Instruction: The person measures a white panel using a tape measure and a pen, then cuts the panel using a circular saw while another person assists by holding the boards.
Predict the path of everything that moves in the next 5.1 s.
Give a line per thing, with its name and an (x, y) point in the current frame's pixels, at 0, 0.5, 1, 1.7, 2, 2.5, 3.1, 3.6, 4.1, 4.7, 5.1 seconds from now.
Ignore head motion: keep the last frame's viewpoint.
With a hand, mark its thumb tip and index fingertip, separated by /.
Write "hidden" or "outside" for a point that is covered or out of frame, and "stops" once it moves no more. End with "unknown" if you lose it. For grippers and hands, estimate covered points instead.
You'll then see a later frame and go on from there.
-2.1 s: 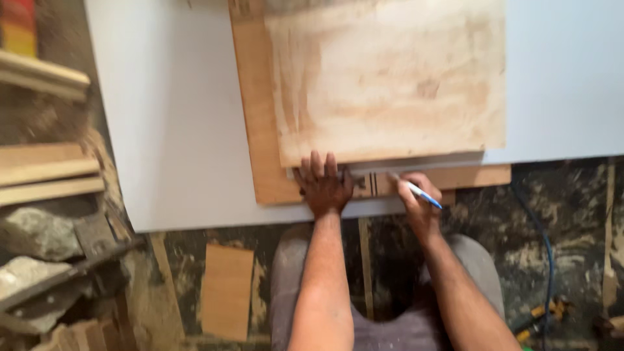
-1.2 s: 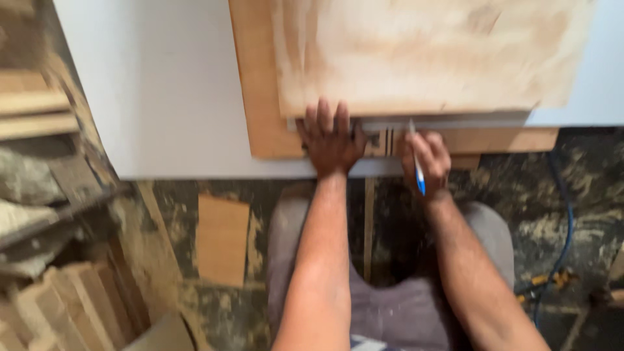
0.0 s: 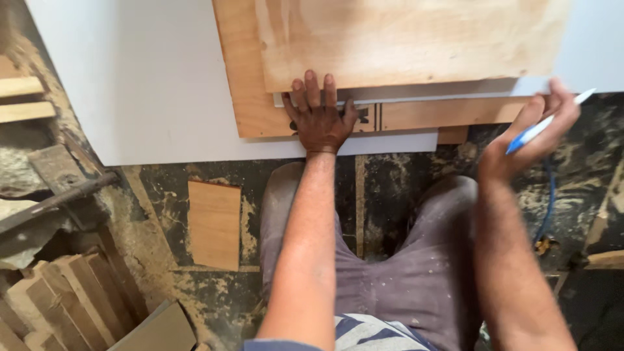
blue and white pen: (546, 123) (536, 111) (529, 98) (568, 104) (525, 121) (530, 118) (509, 108) (422, 139) (305, 147) (476, 121) (593, 109)
plywood box: (409, 37) outside outside outside outside outside outside (265, 35) (165, 62) (158, 63) (158, 69)
white panel: (593, 44) (593, 44) (593, 44) (593, 44) (593, 44) (593, 44) (593, 44) (593, 44) (593, 44) (593, 44) outside
left hand: (349, 98)/(330, 75) (309, 69)/(291, 63) (291, 94)/(276, 89) (266, 88)/(268, 93) (228, 65)/(233, 78) (231, 85)/(245, 99) (226, 83)/(235, 73) (156, 149)/(175, 137) (130, 161)/(152, 143) (221, 158)/(242, 139) (287, 137)/(310, 140)
right hand: (530, 104)/(544, 89) (517, 95)/(549, 79) (513, 90)/(539, 70) (546, 90)/(554, 99) (512, 105)/(516, 112) (521, 102)/(520, 110) (513, 94)/(519, 83) (402, 128)/(400, 121) (275, 142)/(291, 128) (453, 106)/(440, 112) (585, 77)/(576, 82)

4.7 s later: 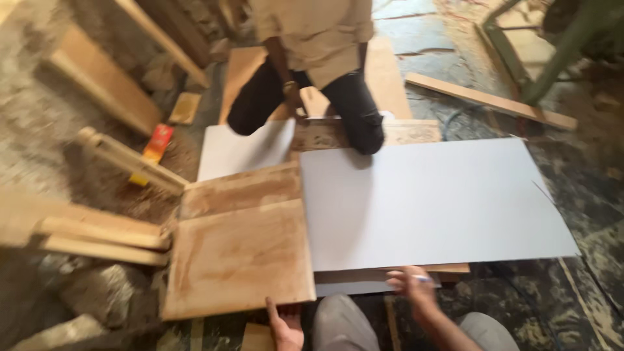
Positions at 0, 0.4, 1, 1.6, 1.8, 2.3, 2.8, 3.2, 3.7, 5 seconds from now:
blue and white pen: (421, 279) (496, 276) (505, 287) (506, 288) (506, 308) (380, 325) (379, 314) stops
white panel: (434, 203) (426, 215) (450, 218) (460, 213) (472, 210) (439, 210) stops
left hand: (265, 300)/(278, 290) (307, 289)/(322, 296) (348, 266)/(347, 276) (345, 263)/(329, 246) (340, 263)/(323, 246) (218, 288)/(220, 291) (254, 331)/(263, 335) (272, 339)/(263, 341) (290, 332)/(291, 338) outside
right hand: (405, 269)/(401, 274) (481, 257)/(481, 261) (490, 271)/(488, 274) (492, 275)/(489, 275) (491, 290)/(482, 288) (373, 335)/(376, 338) (400, 332)/(405, 324) outside outside outside

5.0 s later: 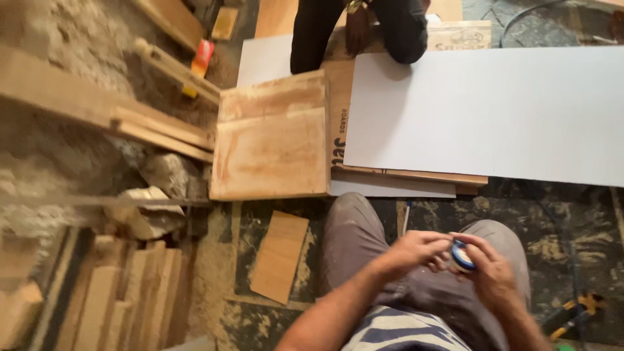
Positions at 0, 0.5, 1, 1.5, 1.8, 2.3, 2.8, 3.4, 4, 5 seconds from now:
blue tape measure: (463, 255) (418, 249) (464, 244) (497, 207) (456, 185) (447, 160) (434, 153) (412, 195) (497, 212) (544, 186)
left hand: (447, 241)/(456, 240) (402, 243)/(408, 240) (356, 215)/(355, 219) (281, 181)/(286, 179) (317, 185)/(318, 185) (315, 204)/(318, 203) (313, 211)/(316, 211) (307, 186)/(316, 187) (318, 167)/(323, 165) (390, 159)/(392, 167)
right hand: (468, 246)/(454, 237) (411, 256)/(410, 227) (441, 240)/(442, 227) (485, 204)/(493, 205) (433, 183)/(442, 184) (418, 163)/(428, 161) (413, 152)/(419, 151) (396, 189)/(398, 190) (481, 211)/(482, 209) (534, 187)/(543, 194)

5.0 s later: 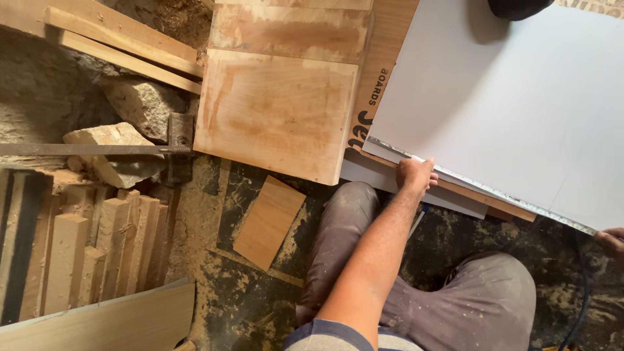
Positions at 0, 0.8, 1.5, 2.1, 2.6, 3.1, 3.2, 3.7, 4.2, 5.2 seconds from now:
white panel: (517, 112) (517, 112) (517, 112) (517, 112) (517, 112) (517, 112) (517, 112) (517, 112) (517, 112) (565, 143)
blue tape measure: (606, 239) (590, 242) (565, 298) (546, 342) stops
left hand: (435, 163)/(433, 172) (423, 170)/(420, 178) (512, 242)/(538, 217) (495, 210)/(502, 197) (487, 212)/(496, 182) (478, 212)/(473, 166) (479, 216)/(468, 163) (481, 218)/(462, 163) (481, 211)/(469, 156) (484, 199)/(483, 151)
right hand: (591, 234)/(596, 241) (575, 230)/(590, 235) (534, 300)/(560, 301) outside outside outside outside outside outside outside

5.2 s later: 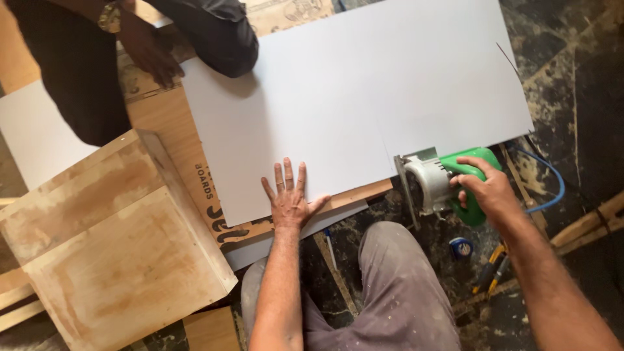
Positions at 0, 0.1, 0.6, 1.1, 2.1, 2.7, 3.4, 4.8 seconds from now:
left hand: (330, 197)/(302, 161) (335, 194)/(299, 161) (344, 188)/(305, 153) (343, 189)/(305, 154) (346, 188)/(308, 152) (347, 187)/(309, 152) unknown
right hand: (458, 179)/(457, 160) (454, 177)/(455, 160) (446, 175)/(446, 162) (446, 176)/(446, 162) (446, 172)/(447, 159) (446, 172)/(448, 159) (447, 173)/(449, 160) (446, 181)/(449, 166)

